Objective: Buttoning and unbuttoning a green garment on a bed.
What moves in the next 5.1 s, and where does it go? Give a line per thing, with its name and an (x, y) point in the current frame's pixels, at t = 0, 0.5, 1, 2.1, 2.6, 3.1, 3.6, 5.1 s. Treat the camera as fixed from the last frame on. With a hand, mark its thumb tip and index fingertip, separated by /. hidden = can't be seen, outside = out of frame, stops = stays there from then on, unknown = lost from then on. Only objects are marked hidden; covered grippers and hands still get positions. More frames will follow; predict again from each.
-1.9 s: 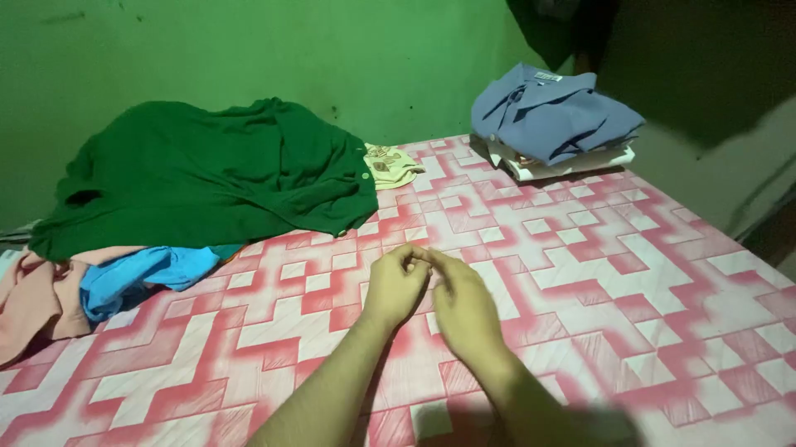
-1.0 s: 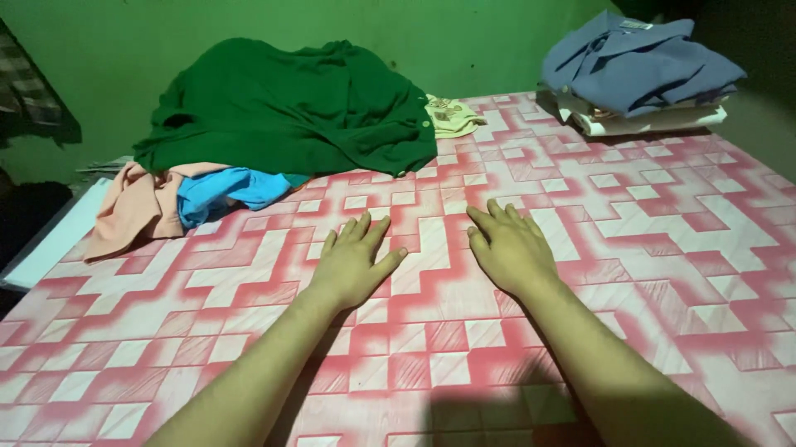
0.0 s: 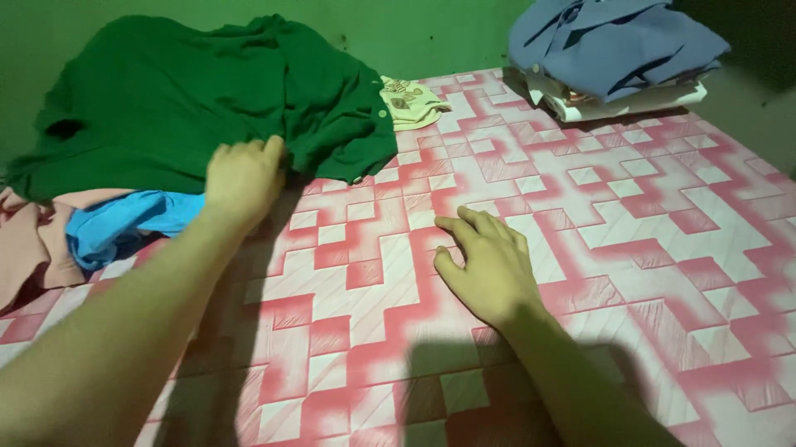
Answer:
dark green buttoned cardigan: (205, 106) (220, 133) (228, 192) (464, 245) (425, 256) (415, 211) (388, 254) (342, 266)
left hand: (273, 170)/(272, 154) (426, 213)/(416, 199) (435, 292)/(431, 258) (661, 258)/(636, 269) (269, 100)/(305, 106) (326, 123)/(311, 67) (319, 214)/(332, 210) (376, 140)/(357, 116)
right hand: (441, 253)/(442, 218) (446, 258)/(463, 200) (483, 252)/(486, 221) outside (614, 167)/(616, 161) (623, 7)/(582, 50) (577, 218)/(575, 214) (488, 126)/(507, 121)

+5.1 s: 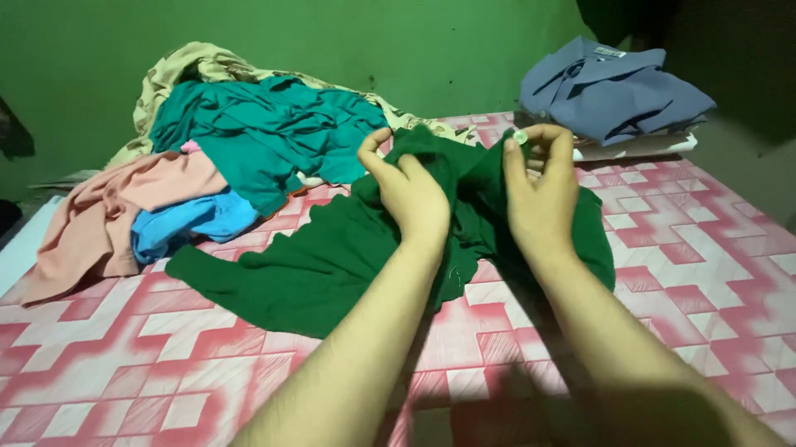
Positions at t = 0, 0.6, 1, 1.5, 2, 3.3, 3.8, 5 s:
dark green buttoned cardigan: (386, 248) (399, 241) (384, 241) (416, 242) (388, 235) (381, 238) (384, 230) (385, 230)
left hand: (406, 159)/(391, 139) (466, 228)/(470, 211) (442, 226)/(428, 206) (391, 176)/(384, 172) (452, 201)/(446, 195) (454, 220)/(447, 199) (456, 218)/(439, 205) (472, 222)/(466, 223)
right hand: (502, 152)/(518, 149) (488, 214)/(503, 202) (489, 222)/(505, 209) (484, 224)/(497, 212) (478, 220)/(491, 211) (473, 227)/(477, 209) (468, 232)/(467, 204) (484, 216)/(488, 213)

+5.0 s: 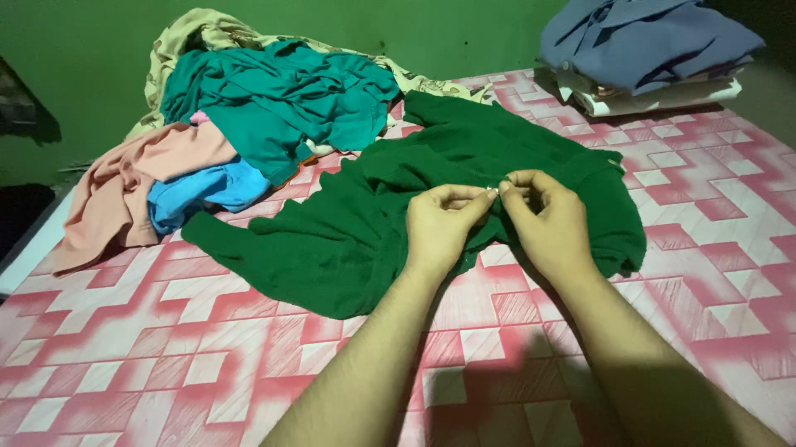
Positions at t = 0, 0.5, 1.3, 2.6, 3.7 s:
dark green buttoned cardigan: (398, 205) (396, 202) (397, 206) (435, 160) (412, 189)
left hand: (491, 194)/(484, 195) (491, 201)/(486, 200) (489, 202)/(488, 202) (345, 77)/(313, 10) (394, 95)/(396, 112)
right hand: (504, 187)/(508, 183) (492, 186)/(506, 191) (506, 187)/(502, 180) outside (623, 149)/(643, 127)

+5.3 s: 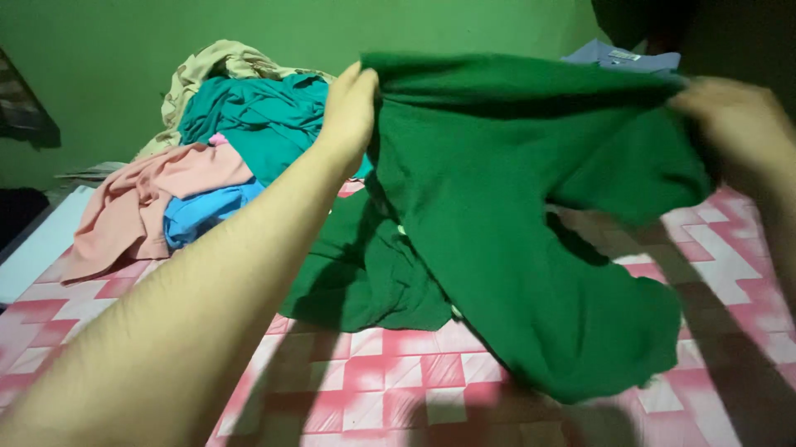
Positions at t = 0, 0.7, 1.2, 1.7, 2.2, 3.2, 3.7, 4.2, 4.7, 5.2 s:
dark green buttoned cardigan: (485, 205) (497, 251) (479, 245) (472, 233) (471, 217) (496, 231) (479, 242) (469, 244) (465, 247) (458, 246)
left hand: (383, 71)/(401, 74) (434, 145)/(421, 128) (389, 202)/(371, 179) (380, 179)/(354, 137) (447, 270)/(419, 220) (480, 225)/(471, 215) (459, 232)/(448, 222) (440, 216)/(443, 208) (440, 225)/(441, 205) (437, 215)/(435, 196)
right hand: (668, 144)/(657, 147) (641, 174)/(651, 140) (454, 250)/(449, 212) (491, 230)/(504, 190) (448, 236)/(451, 228) (486, 214)/(474, 211) (472, 221)/(477, 212) (473, 229)/(474, 215) (470, 226)/(469, 214) (463, 235)/(460, 223)

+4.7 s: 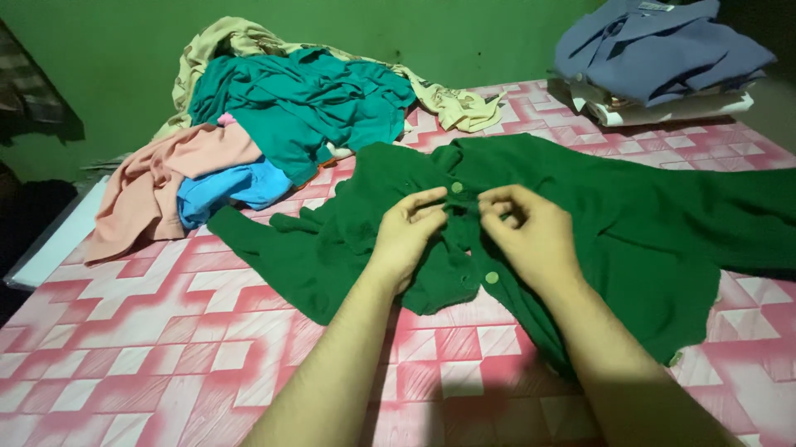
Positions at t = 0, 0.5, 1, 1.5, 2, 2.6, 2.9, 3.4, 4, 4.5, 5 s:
dark green buttoned cardigan: (473, 242) (465, 242) (472, 231) (497, 222) (481, 217) (476, 224) (466, 219) (469, 229) (465, 239) stops
left hand: (446, 218)/(447, 196) (441, 207)/(440, 186) (463, 193)/(450, 188) (462, 131)/(458, 128) (458, 133)/(463, 115) (457, 202)/(427, 196) (452, 209)/(433, 200) (456, 204)/(452, 196) (449, 212)/(448, 204) (444, 215)/(443, 198) (446, 210)/(442, 199)
right hand: (478, 220)/(477, 206) (469, 230)/(467, 216) (477, 234)/(484, 225) (483, 218)/(488, 209) (484, 214)/(484, 208) (467, 213)/(476, 197) (473, 206)/(482, 200) (482, 213)/(490, 197) (467, 200)/(475, 191) (474, 215)/(486, 198) (473, 214)/(477, 187)

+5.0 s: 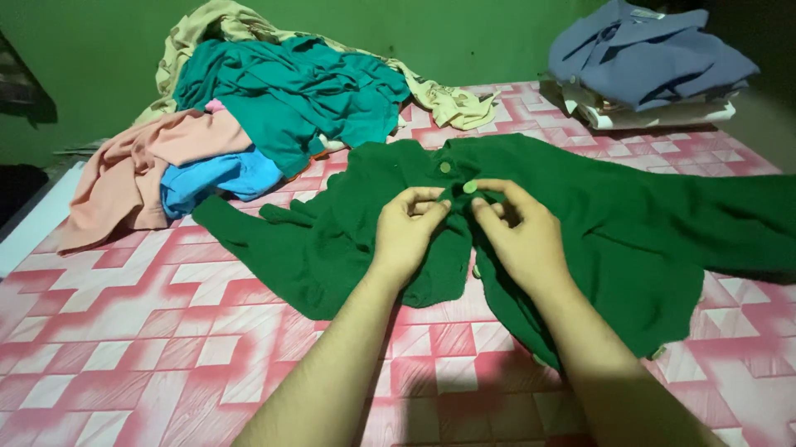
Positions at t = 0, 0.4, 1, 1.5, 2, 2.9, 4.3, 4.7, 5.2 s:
left hand: (447, 205)/(443, 194) (458, 209)/(452, 198) (457, 213)/(450, 198) (452, 212)/(445, 193) (460, 217)/(450, 193) (453, 213)/(439, 184) (467, 214)/(460, 214) (452, 206)/(455, 211) (450, 206)/(454, 212)
right hand: (476, 209)/(480, 183) (471, 213)/(476, 201) (462, 219)/(476, 215) (464, 216)/(476, 212) (464, 212)/(476, 210) (471, 210)/(472, 204) (471, 202)/(488, 201) (471, 202)/(489, 195) (470, 204)/(486, 192)

